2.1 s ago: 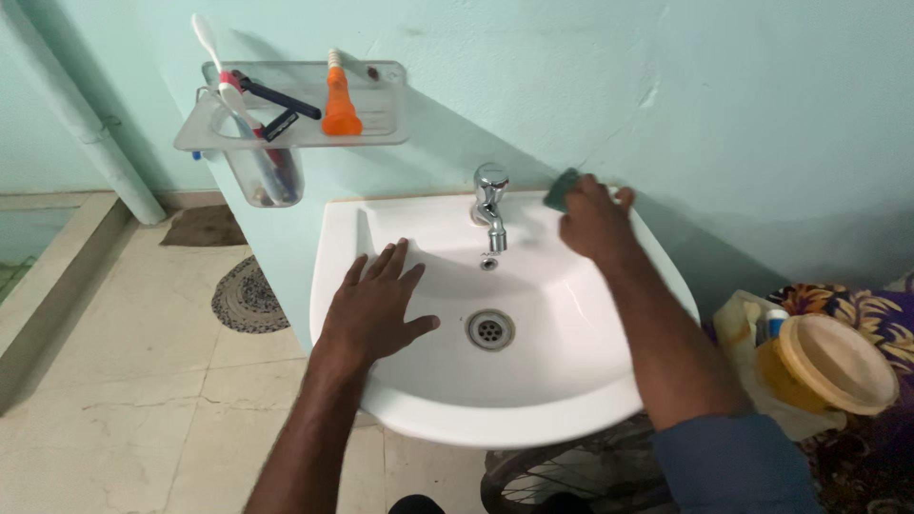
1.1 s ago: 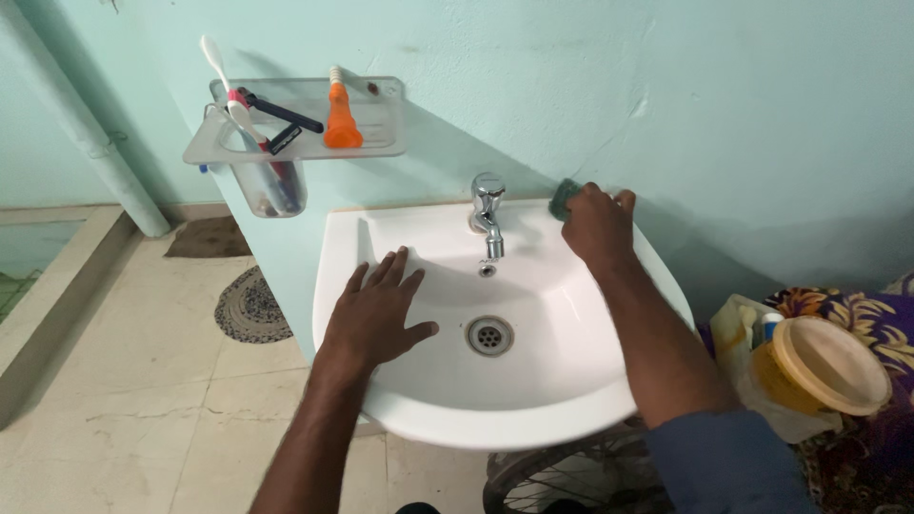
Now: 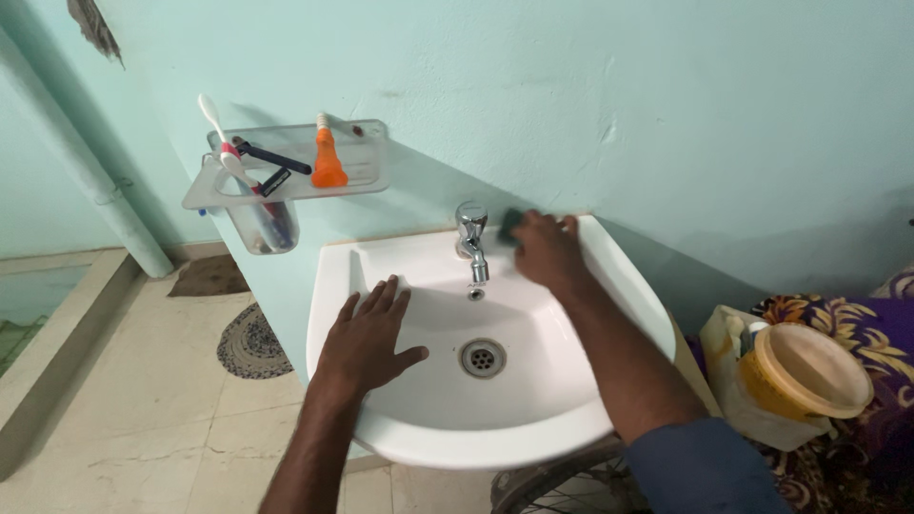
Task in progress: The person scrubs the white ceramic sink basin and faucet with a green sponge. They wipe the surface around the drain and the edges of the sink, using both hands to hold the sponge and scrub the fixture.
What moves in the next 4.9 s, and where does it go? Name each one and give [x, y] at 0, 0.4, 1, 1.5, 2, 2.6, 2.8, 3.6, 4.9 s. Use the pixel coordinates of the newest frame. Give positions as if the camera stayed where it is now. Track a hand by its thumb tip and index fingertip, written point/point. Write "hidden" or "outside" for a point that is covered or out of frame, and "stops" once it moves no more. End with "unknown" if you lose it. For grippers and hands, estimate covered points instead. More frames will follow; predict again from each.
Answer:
green scouring sponge: [511, 226] [536, 222] [544, 221] [544, 221] [539, 221] [504, 226] [510, 224] [502, 223] [545, 218]
right hand: [521, 250]/[514, 234] [538, 236]/[540, 240] [560, 247]/[547, 239] [562, 242]/[542, 235] [558, 244]/[537, 233] [526, 253]/[511, 239] [537, 248]/[521, 233] [525, 248]/[505, 238] [561, 242]/[553, 227]

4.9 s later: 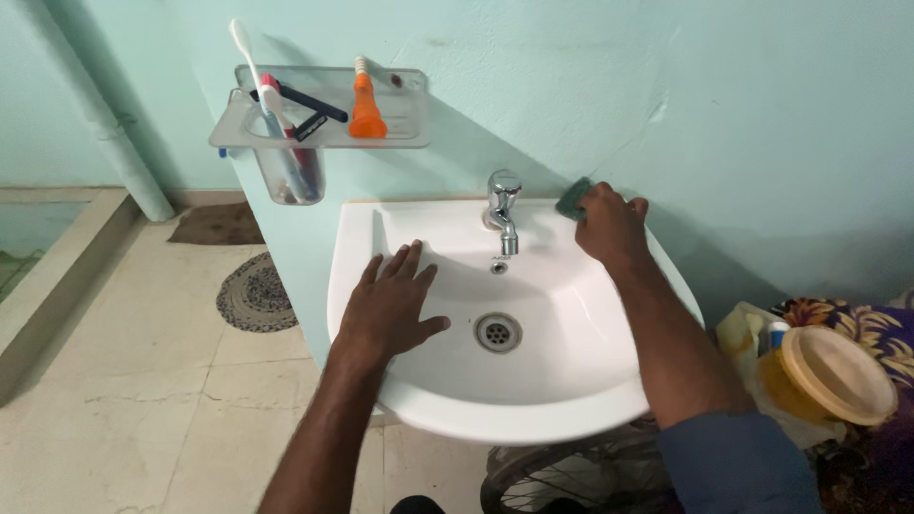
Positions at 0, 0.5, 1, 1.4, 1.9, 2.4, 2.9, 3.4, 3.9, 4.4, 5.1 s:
green scouring sponge: [574, 198] [575, 199] [581, 202] [558, 204] [564, 199] [548, 199] [538, 201] [531, 201] [524, 202] [519, 201] [567, 198]
right hand: [588, 225]/[580, 209] [588, 226]/[578, 212] [596, 226]/[585, 210] [575, 229]/[563, 213] [584, 225]/[569, 214] [567, 229]/[555, 209] [557, 233]/[546, 211] [551, 222]/[541, 201] [540, 234]/[532, 222] [530, 235]/[515, 217] [587, 225]/[568, 216]

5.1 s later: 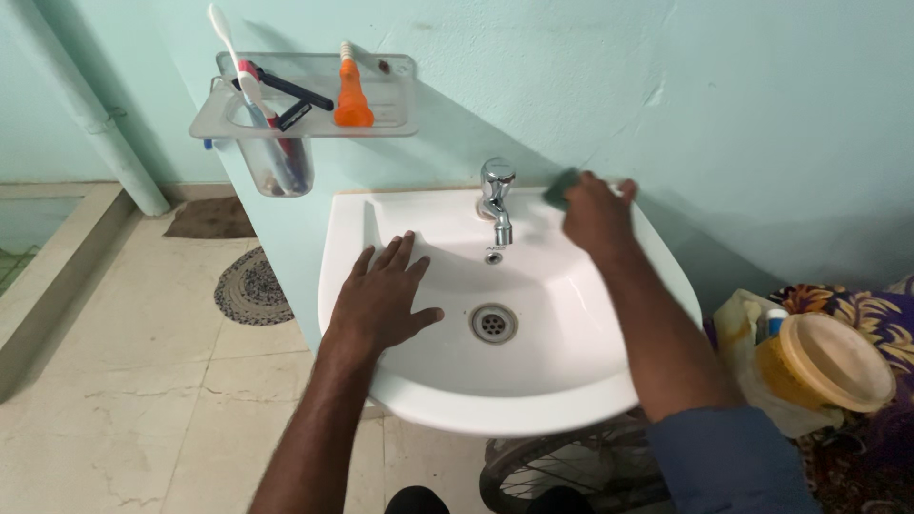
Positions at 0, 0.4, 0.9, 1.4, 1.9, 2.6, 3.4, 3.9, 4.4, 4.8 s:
green scouring sponge: [561, 188] [519, 192] [516, 192] [514, 191] [532, 188] [521, 188] [561, 185] [533, 183] [532, 186] [520, 186]
right hand: [581, 215]/[562, 206] [527, 231]/[519, 210] [531, 229]/[514, 214] [529, 230]/[512, 209] [554, 220]/[544, 203] [540, 226]/[522, 204] [564, 217]/[563, 206] [556, 225]/[548, 211] [544, 226]/[541, 207] [539, 231]/[513, 207]

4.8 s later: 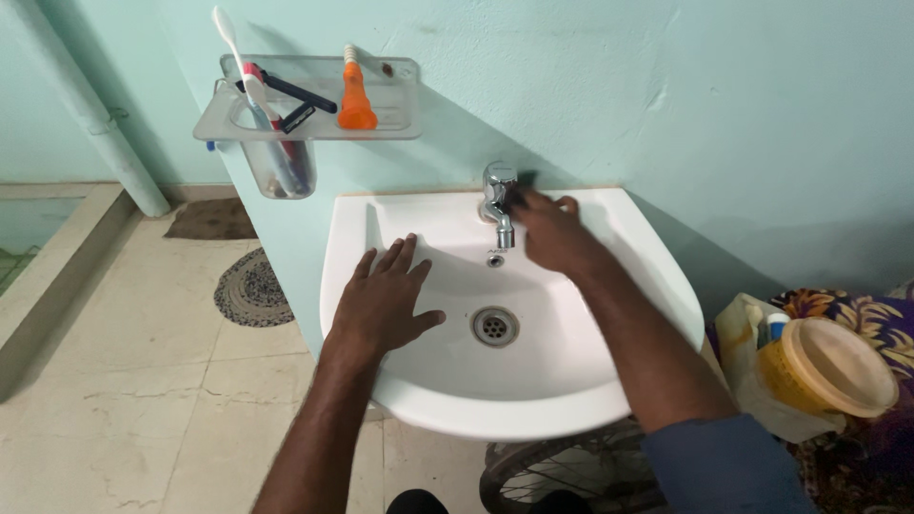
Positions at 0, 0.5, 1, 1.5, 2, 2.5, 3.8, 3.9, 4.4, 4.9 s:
green scouring sponge: [520, 188] [526, 192] [558, 192] [569, 193] [565, 201] [364, 216] [369, 254] [368, 253] [356, 254] [338, 295]
left hand: [439, 323]/[425, 264] [440, 325]/[425, 266] [441, 324]/[426, 265] [441, 323]/[426, 265] [421, 279]/[399, 244] [383, 335]/[330, 289] [380, 340]/[327, 290] [381, 340]/[326, 289] [380, 344]/[329, 286] [370, 351]/[332, 295]
right hand: [538, 234]/[512, 210] [540, 226]/[526, 209] [567, 223]/[560, 204] [573, 222]/[572, 202] [571, 208]/[570, 200] [391, 222]/[376, 215] [399, 282]/[366, 250] [399, 287]/[363, 249] [398, 303]/[351, 251] [398, 329]/[331, 289]

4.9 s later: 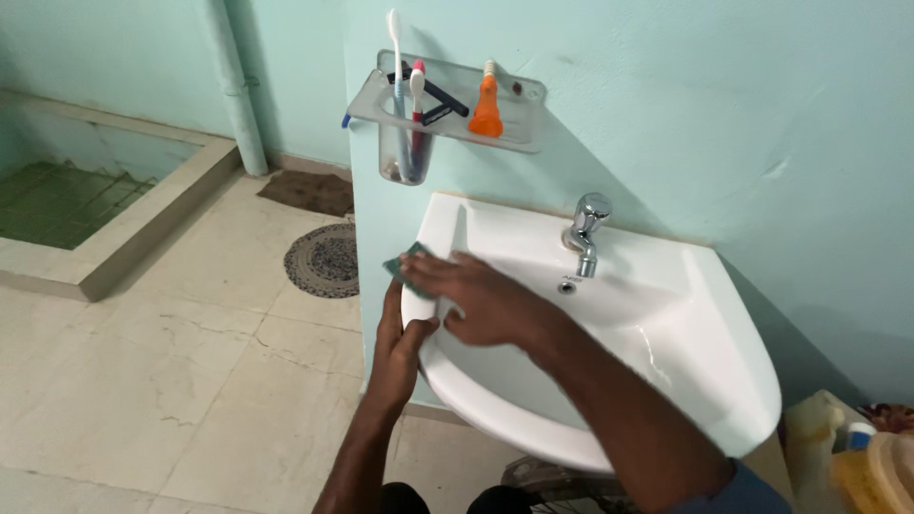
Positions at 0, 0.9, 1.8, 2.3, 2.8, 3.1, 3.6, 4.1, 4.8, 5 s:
green scouring sponge: [411, 268] [444, 212] [427, 235] [415, 242] [424, 264] [453, 215] [454, 214] [445, 220] [437, 218] [434, 218]
left hand: [429, 326]/[404, 267] [446, 325]/[415, 263] [437, 328]/[404, 263] [440, 322]/[409, 260] [432, 325]/[379, 262] stops
right hand: [457, 314]/[407, 261] [480, 251]/[435, 208] [447, 262]/[429, 231] [425, 275]/[410, 251] [445, 318]/[427, 261] [449, 254]/[453, 211] [436, 239]/[451, 211] [445, 252]/[433, 225] [414, 266]/[411, 277] [408, 266]/[414, 267]

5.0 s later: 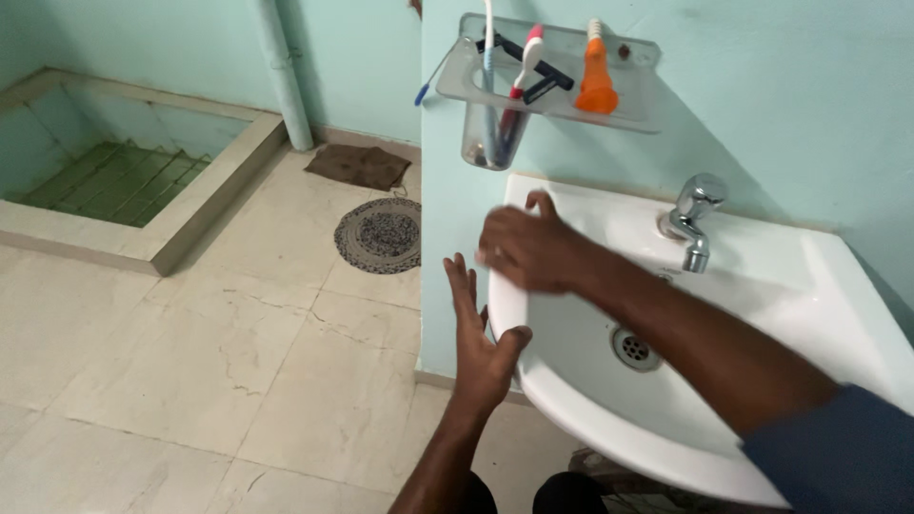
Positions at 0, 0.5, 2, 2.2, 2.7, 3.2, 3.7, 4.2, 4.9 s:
green scouring sponge: [511, 207] [504, 206] [525, 203] [495, 246] [488, 247] [505, 256] [531, 204] [506, 214] [521, 199]
left hand: [522, 334]/[446, 258] [527, 333]/[446, 261] [516, 332]/[484, 265] [514, 333]/[486, 260] [509, 328]/[465, 252] [523, 319]/[503, 211] [573, 259]/[531, 213] [532, 270]/[519, 204] [550, 246]/[526, 189]
right hand: [484, 258]/[487, 258] [498, 243]/[487, 224] [538, 236]/[516, 203] [547, 295]/[495, 249] [522, 291]/[482, 248] [530, 291]/[497, 243] [587, 265]/[558, 219] [588, 288]/[565, 224] [581, 292]/[560, 226]

